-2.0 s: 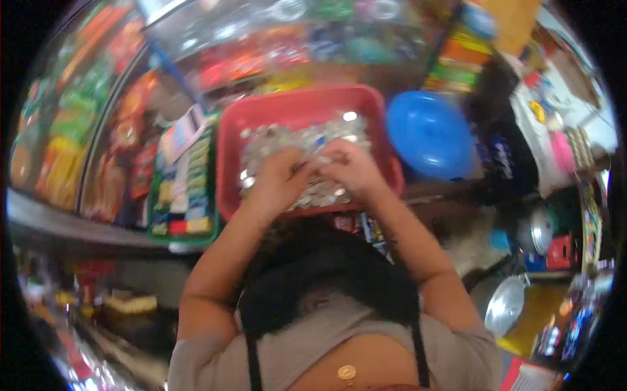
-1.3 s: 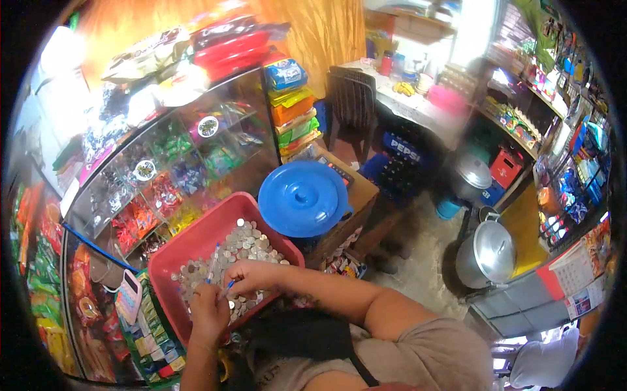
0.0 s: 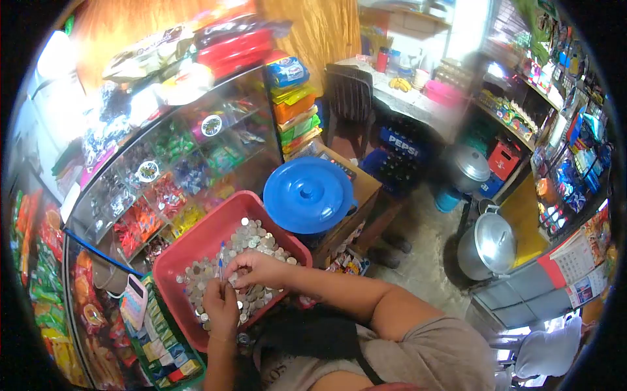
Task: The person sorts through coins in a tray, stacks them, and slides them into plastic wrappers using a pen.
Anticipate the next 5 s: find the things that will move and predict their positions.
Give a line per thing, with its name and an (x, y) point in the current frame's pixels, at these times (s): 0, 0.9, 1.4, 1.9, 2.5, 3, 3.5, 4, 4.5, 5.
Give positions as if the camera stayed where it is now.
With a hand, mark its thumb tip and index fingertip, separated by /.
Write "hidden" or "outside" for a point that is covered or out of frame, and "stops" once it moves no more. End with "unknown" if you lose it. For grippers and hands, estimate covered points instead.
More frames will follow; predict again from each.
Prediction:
clear ballpoint pen with blue cap: (220, 274) (229, 274) (219, 276) (194, 279) (173, 279) (224, 275) (223, 275) (222, 275) (224, 271) (226, 268)
left hand: (227, 284)/(228, 288) (231, 288)/(230, 289) (225, 287)/(224, 290) (206, 288)/(208, 290) (197, 284)/(197, 288) (239, 282)/(231, 270) (240, 288)/(234, 277) (230, 285)/(228, 283) (217, 281)/(216, 285) (232, 282)/(225, 283)
right hand: (237, 288)/(229, 279) (242, 289)/(233, 281) (234, 285)/(229, 277) (238, 285)/(230, 276) (239, 271)/(236, 267) (227, 276)/(223, 279) (235, 281)/(230, 280) (236, 290)/(229, 280) (238, 288)/(232, 279) (238, 288)/(229, 273)

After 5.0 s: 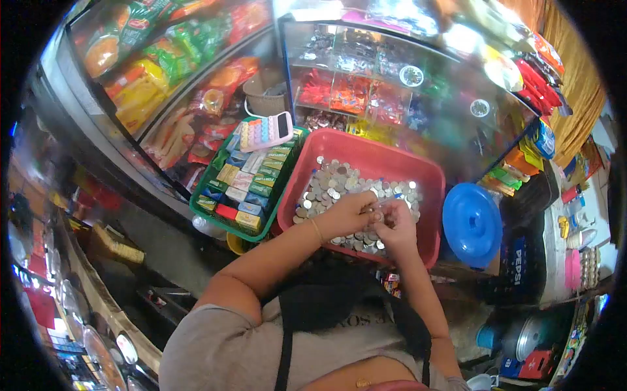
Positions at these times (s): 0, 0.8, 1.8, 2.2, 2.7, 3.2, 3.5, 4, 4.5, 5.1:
clear ballpoint pen with blue cap: (385, 202) (379, 209) (376, 211) (375, 212) (374, 208) (372, 204) (373, 203) (373, 201) (380, 208) (373, 198)
right hand: (373, 224)/(381, 208) (380, 221)/(379, 215) (377, 221)/(376, 217) (373, 223)/(376, 219) (387, 226)/(389, 223) (382, 229)/(379, 223) (383, 224)/(379, 219) (387, 212)/(383, 206) (384, 211)/(381, 203) (374, 216)/(376, 203)

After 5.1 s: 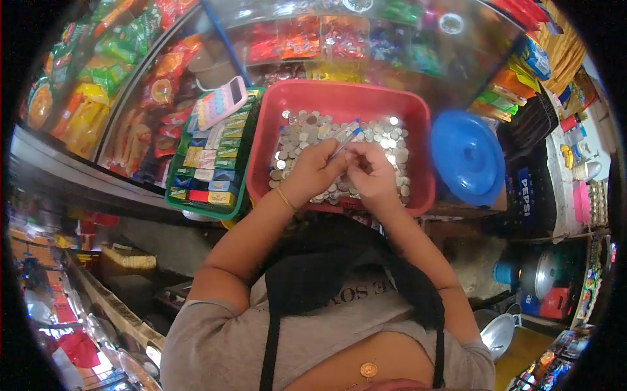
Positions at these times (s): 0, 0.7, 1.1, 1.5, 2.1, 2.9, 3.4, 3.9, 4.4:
clear ballpoint pen with blue cap: (345, 143) (314, 131) (328, 132) (340, 146) (349, 154) (346, 144) (344, 154) (348, 152) (338, 141)
small stack of coins in clear wrap: (348, 156) (355, 161) (365, 154) (354, 155) (352, 159) (348, 159) (347, 157) (346, 160) (339, 159)
left hand: (344, 160)/(344, 158) (339, 147)/(336, 154) (337, 145)/(336, 138) (346, 157)/(345, 151) (342, 156)/(342, 151) (336, 155)/(332, 147) (342, 159)/(338, 150) (336, 157)/(332, 148) (327, 152)/(324, 144)
right hand: (348, 164)/(347, 149) (350, 166)/(353, 158) (365, 156)/(362, 143) (358, 161)/(355, 149) (352, 162)/(350, 150) (354, 161)/(354, 154) (353, 157)/(352, 151) (346, 164)/(345, 155) (343, 166)/(341, 153)

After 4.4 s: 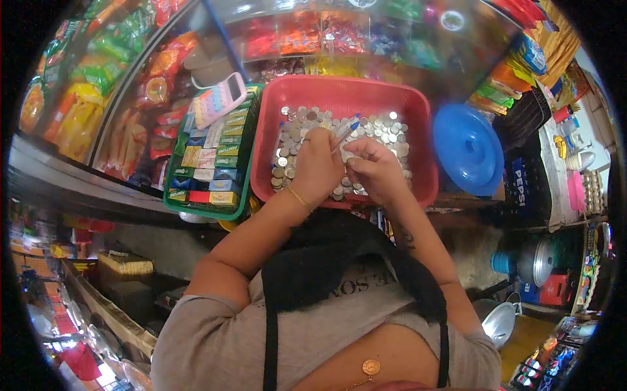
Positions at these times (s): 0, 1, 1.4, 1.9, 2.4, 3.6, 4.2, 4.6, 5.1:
clear ballpoint pen with blue cap: (344, 136) (297, 111) (331, 116) (335, 122) (344, 128) (304, 109) (329, 108) (313, 109) (327, 113)
small stack of coins in clear wrap: (346, 153) (343, 177) (358, 151) (349, 143) (355, 148) (342, 126) (341, 133) (331, 125) (333, 127)
left hand: (333, 147)/(330, 139) (312, 129)/(307, 130) (340, 138)/(334, 134) (339, 144)/(334, 145) (348, 143)/(344, 149) (316, 126)/(313, 125) (339, 131)/(336, 128) (325, 127)/(324, 126) (324, 132)/(324, 122)
right hand: (350, 161)/(347, 148) (346, 174)/(348, 162) (356, 153)/(358, 148) (348, 152)/(351, 147) (351, 155)/(351, 151) (341, 129)/(342, 126) (346, 126)/(344, 126) (336, 131)/(335, 126) (337, 131)/(331, 120)

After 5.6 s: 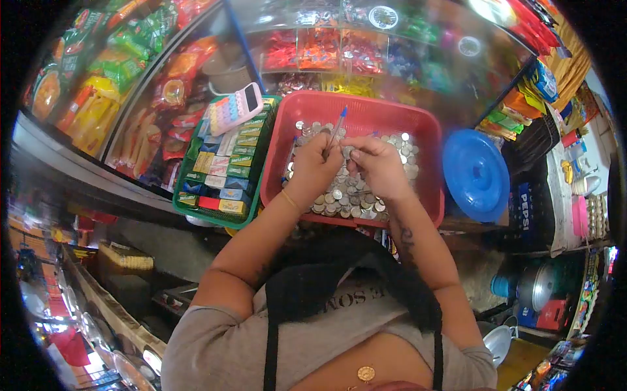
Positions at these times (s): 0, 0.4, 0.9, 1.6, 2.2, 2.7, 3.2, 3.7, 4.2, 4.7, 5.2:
clear ballpoint pen with blue cap: (336, 128) (315, 115) (326, 126) (333, 121) (338, 126) (328, 122) (335, 121) (325, 122) (317, 116) (318, 115) (300, 107)
left hand: (339, 148)/(334, 153) (328, 139)/(328, 146) (342, 150)/(343, 148) (340, 144)/(339, 149) (343, 149)/(342, 155) (344, 144)/(340, 142) (336, 142)/(332, 143) (332, 144)/(333, 150) (326, 134)/(325, 139) (326, 136)/(326, 141) (313, 124)/(316, 127)
right hand: (352, 155)/(342, 146) (358, 151)/(352, 140) (351, 149)/(346, 140) (346, 152)/(348, 141) (346, 157)/(344, 148) (347, 156)/(343, 144) (338, 158)/(335, 149) (342, 155)/(335, 150) (358, 158)/(351, 138) (384, 168)/(390, 159) (263, 155)/(230, 155)

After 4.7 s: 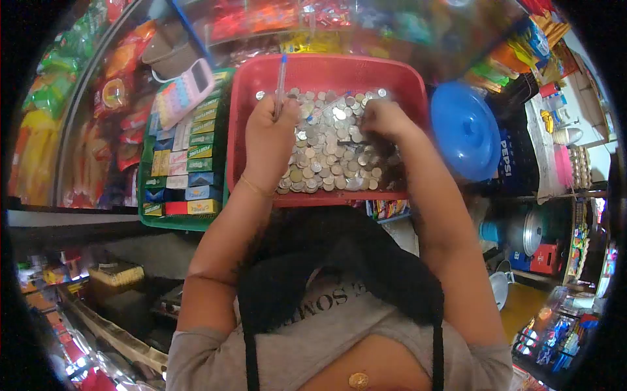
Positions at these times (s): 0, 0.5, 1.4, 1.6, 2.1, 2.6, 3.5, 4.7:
clear ballpoint pen with blue cap: (281, 82) (258, 75) (289, 83) (290, 85) (316, 92) (361, 123) (367, 120) (361, 119)
small stack of coins in clear wrap: hidden hidden hidden hidden (369, 145) (384, 110) (382, 115) (361, 138)
left hand: (295, 105)/(296, 111) (276, 94)/(281, 97) (303, 107)/(304, 104) (301, 108)/(300, 107) (309, 114)/(309, 113) (344, 136)/(361, 118) (352, 135)/(361, 118) (349, 136)/(345, 128)
right hand: (364, 131)/(369, 120) (218, 155)/(174, 168) (380, 159)/(379, 152) (381, 139)/(382, 134) (373, 155)/(371, 147) (388, 114)/(382, 95) (382, 123)/(381, 105) (366, 142)/(366, 136)

